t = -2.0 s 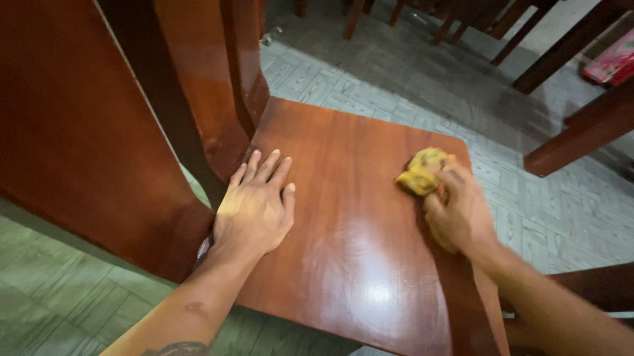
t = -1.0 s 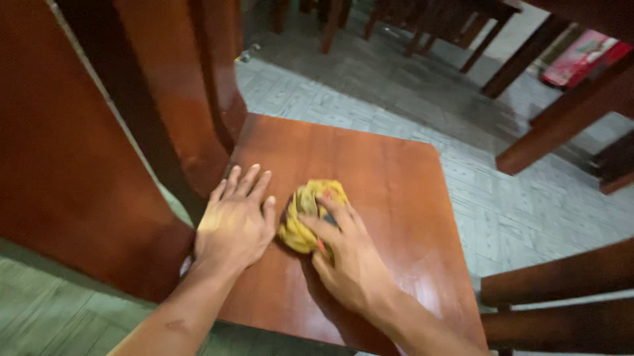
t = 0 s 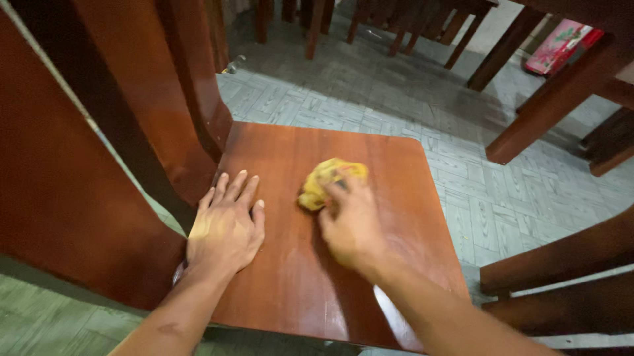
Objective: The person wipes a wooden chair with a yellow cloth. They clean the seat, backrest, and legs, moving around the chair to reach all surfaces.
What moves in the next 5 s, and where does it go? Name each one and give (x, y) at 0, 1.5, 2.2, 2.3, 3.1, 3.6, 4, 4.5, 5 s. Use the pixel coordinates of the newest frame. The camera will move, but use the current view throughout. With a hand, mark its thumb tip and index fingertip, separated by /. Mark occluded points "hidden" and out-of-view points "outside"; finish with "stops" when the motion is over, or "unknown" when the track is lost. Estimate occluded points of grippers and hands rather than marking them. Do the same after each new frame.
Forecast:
yellow cloth: (330, 183) (296, 227) (402, 195) (387, 184) (365, 237) (305, 192) (319, 254) (396, 186) (298, 190)
right hand: (326, 211)/(324, 186) (299, 269)/(283, 236) (402, 207)/(401, 181) (381, 200)/(381, 175) (380, 269)/(362, 237) (300, 222)/(295, 195) (337, 301)/(319, 263) (396, 197)/(396, 174) (301, 218)/(290, 194)

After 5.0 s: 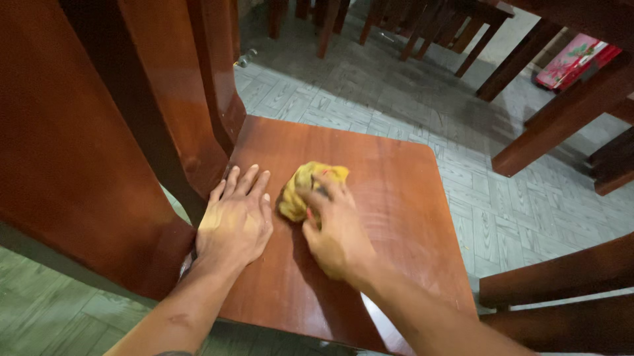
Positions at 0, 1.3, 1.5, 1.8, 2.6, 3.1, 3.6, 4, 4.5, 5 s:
yellow cloth: (309, 189) (296, 178) (314, 212) (402, 193) (345, 148) (273, 144) (275, 147) (305, 185) (298, 270) (289, 275)
left hand: (264, 198)/(261, 171) (264, 199)/(261, 172) (263, 199)/(260, 172) (263, 199)/(260, 172) (265, 199)/(262, 171) (266, 199)/(261, 173) (266, 198)/(262, 171) (265, 198)/(263, 172) (261, 191)/(261, 167) (242, 217)/(237, 198)
right hand: (310, 218)/(301, 192) (300, 209)/(289, 179) (327, 247)/(310, 215) (409, 217)/(408, 187) (335, 151)/(336, 131) (271, 150)/(256, 133) (280, 156)/(265, 140) (307, 212)/(299, 184) outside/(284, 281) (292, 320)/(275, 281)

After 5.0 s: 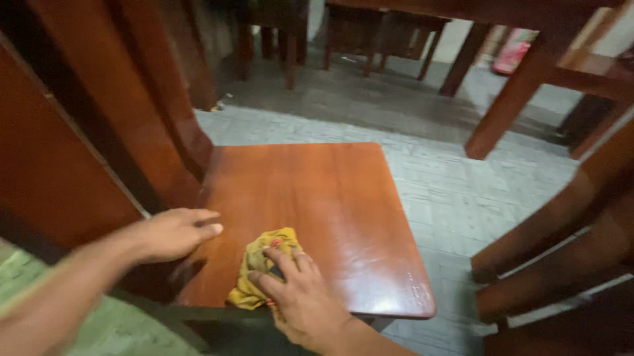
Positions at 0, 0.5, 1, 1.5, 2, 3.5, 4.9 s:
yellow cloth: (265, 267) (261, 269) (260, 266) (227, 255) (210, 270) (167, 235) (52, 128)
left hand: (219, 230)/(215, 216) (89, 150)/(95, 123) (71, 140)/outside outside outside outside outside
right hand: (274, 306)/(252, 274) (274, 312)/(248, 277) (261, 313)/(249, 271) (222, 248)/(231, 224) (226, 309)/(203, 277) (174, 220)/(165, 211) (30, 143)/(74, 104)

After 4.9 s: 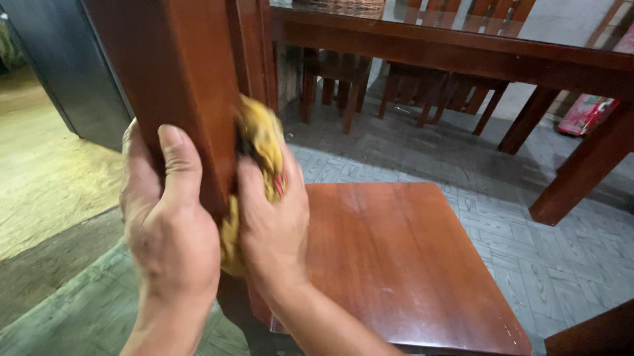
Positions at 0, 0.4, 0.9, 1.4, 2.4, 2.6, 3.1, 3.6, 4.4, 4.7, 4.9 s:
yellow cloth: (256, 158) (270, 253) (249, 109) (257, 139) (266, 269) (262, 268) (267, 250) (253, 216) (246, 108) (267, 193) (271, 228)
left hand: (165, 127)/(179, 103) (177, 118)/(181, 99) (173, 117)/(154, 98) (203, 140)/(151, 100) (220, 151)/(175, 111) (199, 139)/(146, 109) (158, 124)/(112, 110) (165, 147)/(140, 140) (175, 157)/(83, 124) (174, 160)/(87, 126) (163, 154)/(64, 115)
right hand: (249, 168)/(265, 142) (267, 240)/(261, 233) (243, 109)/(251, 85) (246, 143)/(269, 111) (260, 260)/(285, 231) (256, 256)/(277, 230) (273, 233)/(298, 223) (254, 198)/(263, 190) (239, 106)/(269, 76) (259, 198)/(275, 175) (266, 231)/(276, 206)

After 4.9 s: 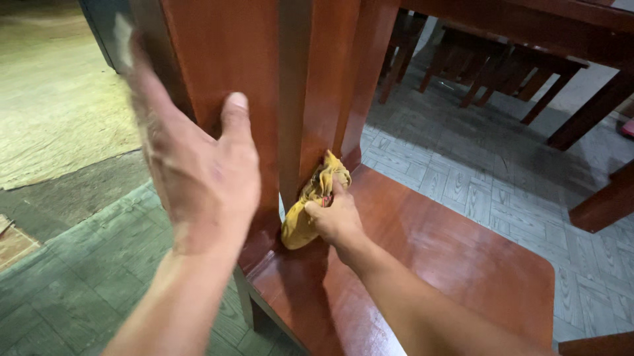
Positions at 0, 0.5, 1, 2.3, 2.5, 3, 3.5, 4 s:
yellow cloth: (313, 198) (344, 160) (353, 108) (361, 212) (326, 225) (331, 242) (354, 200) (324, 248)
left hand: (224, 101)/(119, 33) (345, 189)/(343, 157) (317, 220)/(282, 183) (309, 221)/(276, 188) (311, 220)/(277, 188) (312, 221)/(276, 191) (309, 227)/(273, 195) (310, 227)/(274, 198)
right hand: (308, 201)/(320, 174) (348, 134)/(333, 145) (361, 68)/(348, 79) (360, 233)/(357, 200) (334, 255)/(323, 227) (352, 272)/(336, 245) (365, 225)/(362, 198) (347, 269)/(329, 245)

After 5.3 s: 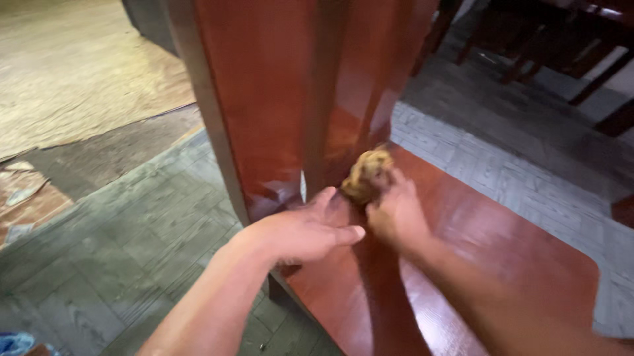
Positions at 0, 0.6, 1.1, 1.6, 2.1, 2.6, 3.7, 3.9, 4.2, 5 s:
yellow cloth: (368, 176) (378, 238) (454, 178) (436, 205) (369, 296) (474, 210) (412, 295) (441, 263) (511, 212) (443, 257)
left hand: (358, 235)/(322, 189) (365, 218)/(334, 194) (365, 221)/(334, 198) (377, 222)/(345, 200) (400, 247)/(370, 206) (434, 249)/(401, 201) (470, 266)/(423, 217) (468, 268)/(425, 217) (449, 255)/(410, 213) (414, 259)/(381, 216)
right hand: (376, 201)/(373, 175) (396, 267)/(380, 240) (471, 195)/(461, 175) (448, 237)/(457, 201) (395, 346)/(374, 316) (504, 244)/(487, 216) (423, 339)/(408, 305) (464, 294)/(444, 261) (539, 243)/(527, 217) (459, 300)/(441, 266)

